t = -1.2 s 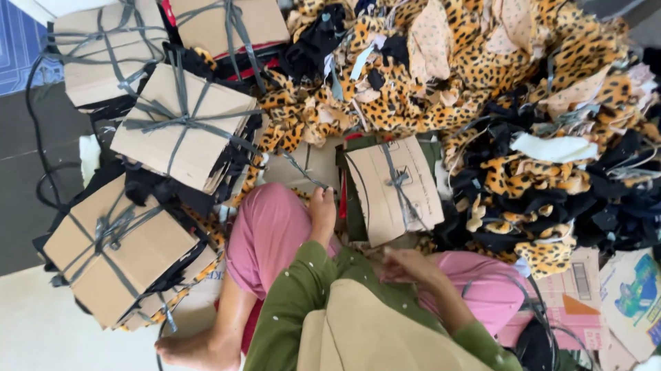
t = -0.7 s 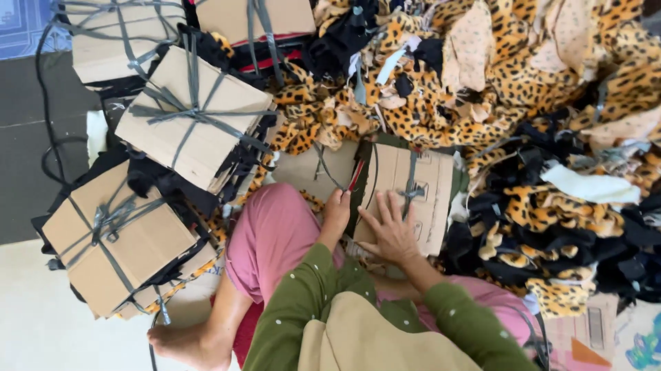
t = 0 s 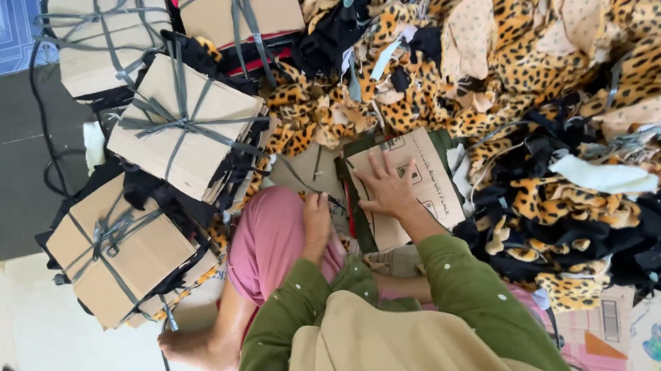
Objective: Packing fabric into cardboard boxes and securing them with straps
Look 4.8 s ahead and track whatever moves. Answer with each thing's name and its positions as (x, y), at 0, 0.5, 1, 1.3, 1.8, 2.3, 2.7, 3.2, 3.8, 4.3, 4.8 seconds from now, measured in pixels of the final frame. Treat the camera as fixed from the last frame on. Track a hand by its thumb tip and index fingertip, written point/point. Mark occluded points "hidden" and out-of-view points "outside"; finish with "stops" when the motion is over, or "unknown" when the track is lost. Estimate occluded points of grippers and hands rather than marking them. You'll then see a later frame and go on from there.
printed cardboard bundle with green fabric: (403, 191) (396, 203) (387, 204) (387, 204) (387, 204) (387, 204) (387, 204) (387, 204) (387, 204) (387, 204) (395, 211)
gray tying strap: (313, 191) (309, 203) (331, 230) (381, 186) (404, 198) (399, 204) (391, 201) (399, 190) (402, 205) (402, 200) (401, 197)
left hand: (323, 194)/(325, 192) (312, 202)/(320, 202) (338, 240)/(342, 245) (378, 204)/(378, 209) (399, 213)/(399, 200) (402, 205)/(401, 202) (390, 202)/(392, 194) (390, 204)/(395, 198) (403, 224)/(402, 223) (400, 206)/(401, 205) (397, 195)/(397, 191)
right hand: (357, 204)/(355, 174) (441, 166)/(454, 176) (433, 147)/(435, 151) (421, 185)/(413, 179) (393, 217)/(391, 215) (414, 195)/(411, 189) (396, 194)/(400, 195) (404, 181)/(409, 187) (399, 204)/(406, 204) (406, 193)/(408, 187) (417, 193)/(420, 189)

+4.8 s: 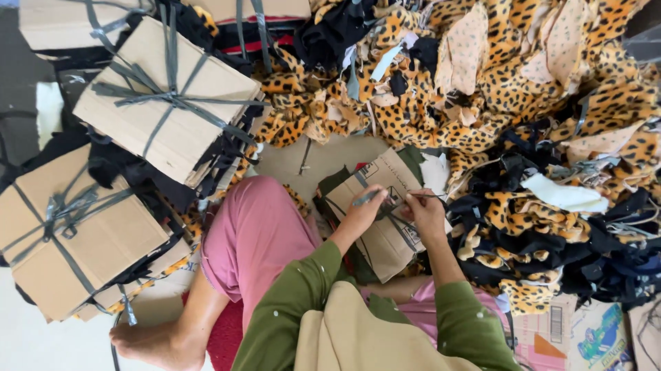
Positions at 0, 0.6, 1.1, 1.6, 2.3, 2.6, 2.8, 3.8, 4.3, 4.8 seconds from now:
printed cardboard bundle with green fabric: (382, 212) (375, 215) (378, 211) (378, 211) (378, 211) (378, 211) (378, 211) (378, 211) (383, 209) (372, 200)
gray tying strap: (388, 199) (395, 204) (397, 209) (392, 208) (389, 209) (393, 209) (391, 208) (396, 210) (386, 206) (380, 188)
left hand: (386, 196)/(387, 193) (401, 203)/(400, 201) (397, 207)/(391, 204) (391, 217)/(393, 211) (387, 214)/(389, 207) (393, 214)/(394, 210) (389, 212)/(389, 209) (389, 217)/(389, 211) (338, 189)/(323, 191) (319, 202)/(311, 198)
right hand: (403, 197)/(405, 193) (407, 208)/(411, 204) (405, 220)/(409, 214) (398, 207)/(400, 204) (387, 217)/(389, 213) (395, 213)/(393, 214) (394, 212)/(393, 213) (404, 217)/(406, 212) (410, 222)/(420, 223) (402, 217)/(431, 192)

